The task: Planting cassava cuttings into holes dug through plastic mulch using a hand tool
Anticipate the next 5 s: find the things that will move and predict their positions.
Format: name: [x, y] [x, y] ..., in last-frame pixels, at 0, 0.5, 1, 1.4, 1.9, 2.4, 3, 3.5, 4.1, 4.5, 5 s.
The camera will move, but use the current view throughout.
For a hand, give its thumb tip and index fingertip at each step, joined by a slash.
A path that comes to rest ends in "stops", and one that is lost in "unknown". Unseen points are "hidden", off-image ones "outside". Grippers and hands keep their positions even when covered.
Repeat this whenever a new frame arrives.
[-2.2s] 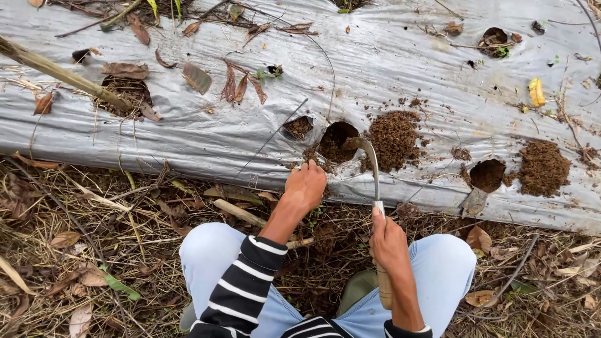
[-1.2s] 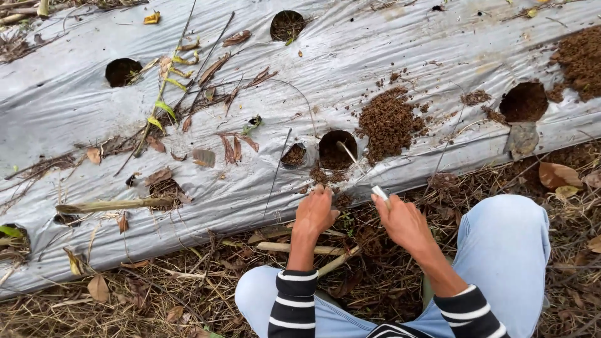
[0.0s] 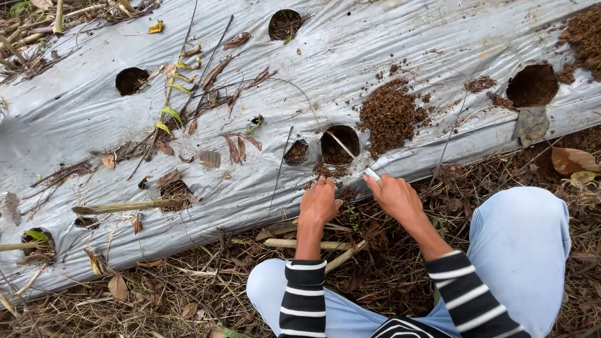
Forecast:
sickle with wooden handle: [371, 175] [372, 185] [383, 183] [385, 174] [381, 168] [391, 180] [375, 186] [389, 189] [371, 181] [372, 180] [393, 176]
left hand: [338, 203]/[329, 184] [332, 201]/[325, 189] [323, 191]/[313, 176] [330, 171]/[326, 165] [347, 165]/[337, 148] [343, 200]/[337, 180] [346, 196]/[341, 183] [348, 197]/[344, 186] [347, 200]/[342, 188] [353, 202]/[342, 188] [351, 196]/[344, 181]
right hand: [369, 180]/[381, 191] [373, 191]/[381, 208] [380, 190]/[390, 206] [383, 181]/[394, 192] [381, 173]/[386, 187] [392, 185]/[399, 202] [373, 190]/[381, 208] [384, 198]/[400, 212] [366, 186]/[375, 197] [368, 185]/[375, 195] [385, 180]/[409, 189]

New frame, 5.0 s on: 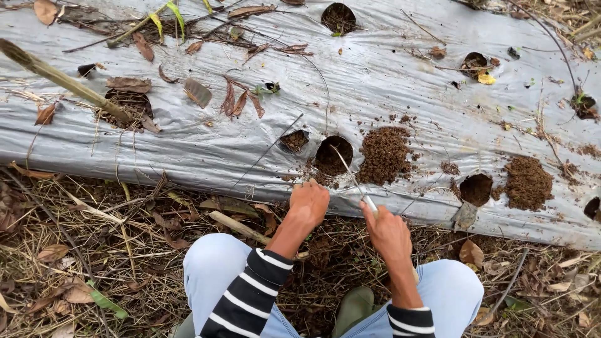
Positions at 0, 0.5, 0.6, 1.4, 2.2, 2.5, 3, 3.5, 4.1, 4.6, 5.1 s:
sickle with wooden handle: [369, 204] [380, 192] [367, 182] [361, 195] [360, 219] [358, 213] [349, 210] [346, 196] [360, 204] [342, 201] [350, 213]
left hand: [316, 204]/[314, 187] [318, 199]/[316, 178] [320, 199]/[317, 179] [317, 201]/[316, 183] [315, 204]/[309, 185] [321, 207]/[313, 188] [312, 211]/[305, 189] [319, 211]/[311, 188] [315, 206]/[307, 185] [313, 207]/[306, 188] [308, 205]/[301, 185]
right hand: [366, 204]/[373, 221] [369, 196]/[388, 209] [363, 188]/[379, 201] [355, 196]/[360, 218] [358, 225]/[354, 239] [356, 219]/[353, 232] [349, 214]/[343, 226] [344, 198]/[342, 213] [358, 207]/[355, 220] [339, 205]/[336, 218] [349, 216]/[345, 231]

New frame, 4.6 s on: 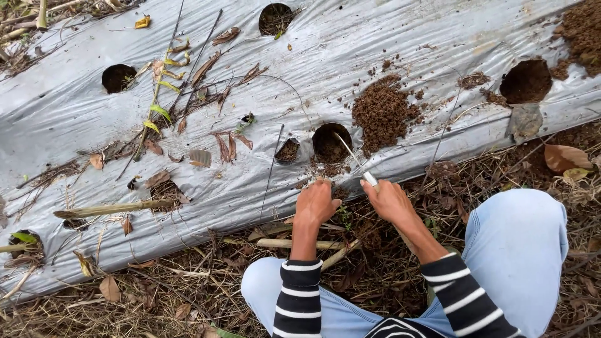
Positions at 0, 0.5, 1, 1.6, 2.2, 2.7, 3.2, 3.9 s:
sickle with wooden handle: [370, 179] [374, 191] [372, 182] [385, 191] [364, 183] [394, 177] [413, 132] [412, 134]
left hand: [337, 202]/[326, 186] [334, 202]/[322, 185] [336, 199]/[323, 185] [337, 204]/[325, 188] [337, 203]/[324, 187] [334, 183]/[325, 167] [344, 151]/[332, 146] [340, 150]/[332, 151]
right hand: [365, 186]/[375, 196] [371, 197]/[381, 209] [369, 188]/[377, 198] [381, 199]/[390, 212] [361, 187]/[370, 198] [393, 182]/[399, 197] [398, 147]/[411, 153] [404, 148]/[407, 149]

